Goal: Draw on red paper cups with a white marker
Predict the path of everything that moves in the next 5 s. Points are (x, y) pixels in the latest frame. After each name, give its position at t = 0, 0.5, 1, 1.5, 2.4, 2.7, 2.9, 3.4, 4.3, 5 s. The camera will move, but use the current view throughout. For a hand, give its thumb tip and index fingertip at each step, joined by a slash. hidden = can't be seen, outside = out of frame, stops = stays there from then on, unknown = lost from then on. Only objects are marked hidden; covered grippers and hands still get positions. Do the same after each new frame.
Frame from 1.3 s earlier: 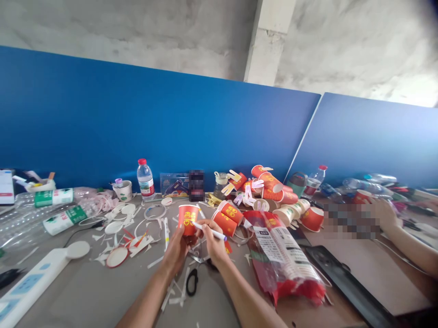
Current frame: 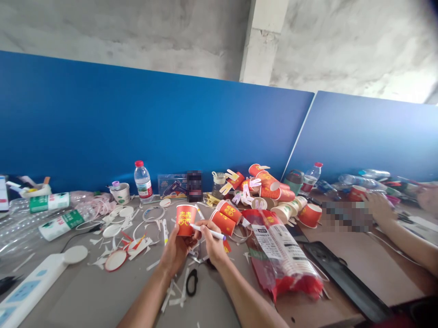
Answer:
white marker with purple end: (207, 231) (210, 230) (213, 230) (212, 229) (214, 226) (212, 228) (214, 225) (213, 230) stops
left hand: (182, 218)/(189, 226) (181, 219)/(189, 226) (176, 217)/(188, 226) (174, 219)/(185, 227) (190, 226)/(191, 226) unknown
right hand: (197, 221)/(196, 227) (201, 220)/(199, 225) (204, 219)/(201, 224) (202, 220)/(201, 225) (201, 220)/(202, 220) (198, 224)/(201, 219) (204, 219)/(204, 218) (207, 217)/(200, 218) (203, 223)/(201, 228) (203, 222)/(201, 228)

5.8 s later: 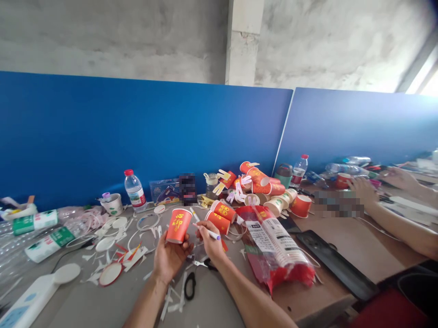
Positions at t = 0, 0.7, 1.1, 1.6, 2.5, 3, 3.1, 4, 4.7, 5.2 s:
red paper cup with gold print: (179, 225) (193, 230) (193, 231) (184, 227) (184, 226) (182, 227) (181, 226) (180, 227) (191, 230) (185, 229)
white marker with purple end: (207, 232) (212, 227) (211, 229) (212, 230) (206, 233) (209, 232) (206, 233) (206, 232) (210, 224) (214, 226)
left hand: (173, 230)/(179, 232) (188, 232)/(193, 236) (196, 238)/(187, 228) (182, 229)/(185, 231) (182, 228)/(187, 230) (177, 228)/(184, 229) (176, 228)/(183, 228) (172, 229)/(180, 232) (185, 231)/(194, 238) (183, 229)/(186, 232)
right hand: (197, 223)/(197, 227) (201, 219)/(200, 222) (198, 221)/(202, 221) (208, 217)/(199, 222) (196, 223)/(193, 227) (200, 221)/(195, 225) (198, 222)/(193, 229) (195, 223)/(194, 233) (202, 220)/(202, 215) (205, 217)/(203, 218)

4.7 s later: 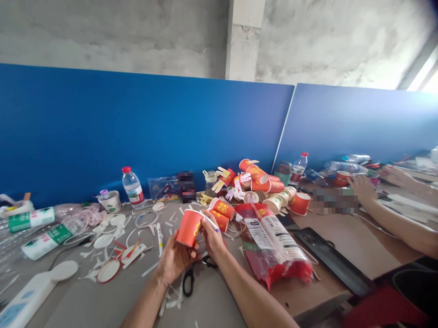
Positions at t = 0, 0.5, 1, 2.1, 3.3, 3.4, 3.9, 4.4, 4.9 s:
red paper cup with gold print: (190, 228) (183, 226) (181, 225) (181, 225) (179, 226) (179, 225) (178, 226) (181, 227) (184, 228)
left hand: (183, 228)/(192, 235) (181, 226)/(184, 229) (175, 228)/(183, 228) (175, 227)/(184, 227) (172, 227)/(180, 228) (172, 227)/(180, 228) (172, 227)/(181, 229) (175, 226)/(183, 230) (179, 228)/(187, 237)
right hand: (200, 218)/(200, 212) (204, 215)/(202, 215) (200, 217)/(194, 224) (200, 216)/(193, 219) (198, 218)/(194, 228) (198, 218)/(194, 229) (195, 220)/(193, 228) (198, 218)/(197, 220) (201, 218)/(202, 214)

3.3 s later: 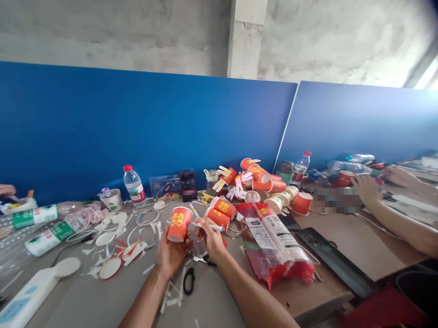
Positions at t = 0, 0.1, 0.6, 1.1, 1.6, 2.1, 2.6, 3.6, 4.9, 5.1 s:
red paper cup with gold print: (179, 224) (180, 224) (179, 224) (182, 225) (185, 227) (192, 231) (182, 225) stops
white marker with purple end: (207, 226) (207, 226) (206, 227) (211, 225) (211, 220) (213, 219) (210, 224) (205, 231) stops
left hand: (173, 226)/(181, 227) (173, 226)/(181, 227) (172, 225)/(181, 227) (175, 225)/(184, 229) (180, 226)/(188, 235) (190, 229)/(192, 231) (177, 225)/(184, 224) (179, 226)/(184, 227) (177, 224)/(181, 226) (175, 225)/(181, 225)
right hand: (199, 216)/(195, 226) (199, 217)/(194, 227) (195, 219)/(194, 227) (199, 216)/(198, 219) (201, 217)/(202, 212) (198, 218)/(204, 216) (206, 213)/(200, 222) (194, 223)/(191, 232) stops

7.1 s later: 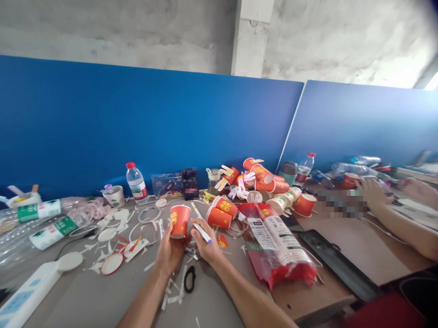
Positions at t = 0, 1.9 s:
white marker with purple end: (203, 233) (197, 250)
right hand: (189, 229)/(190, 223) (184, 245)/(177, 238)

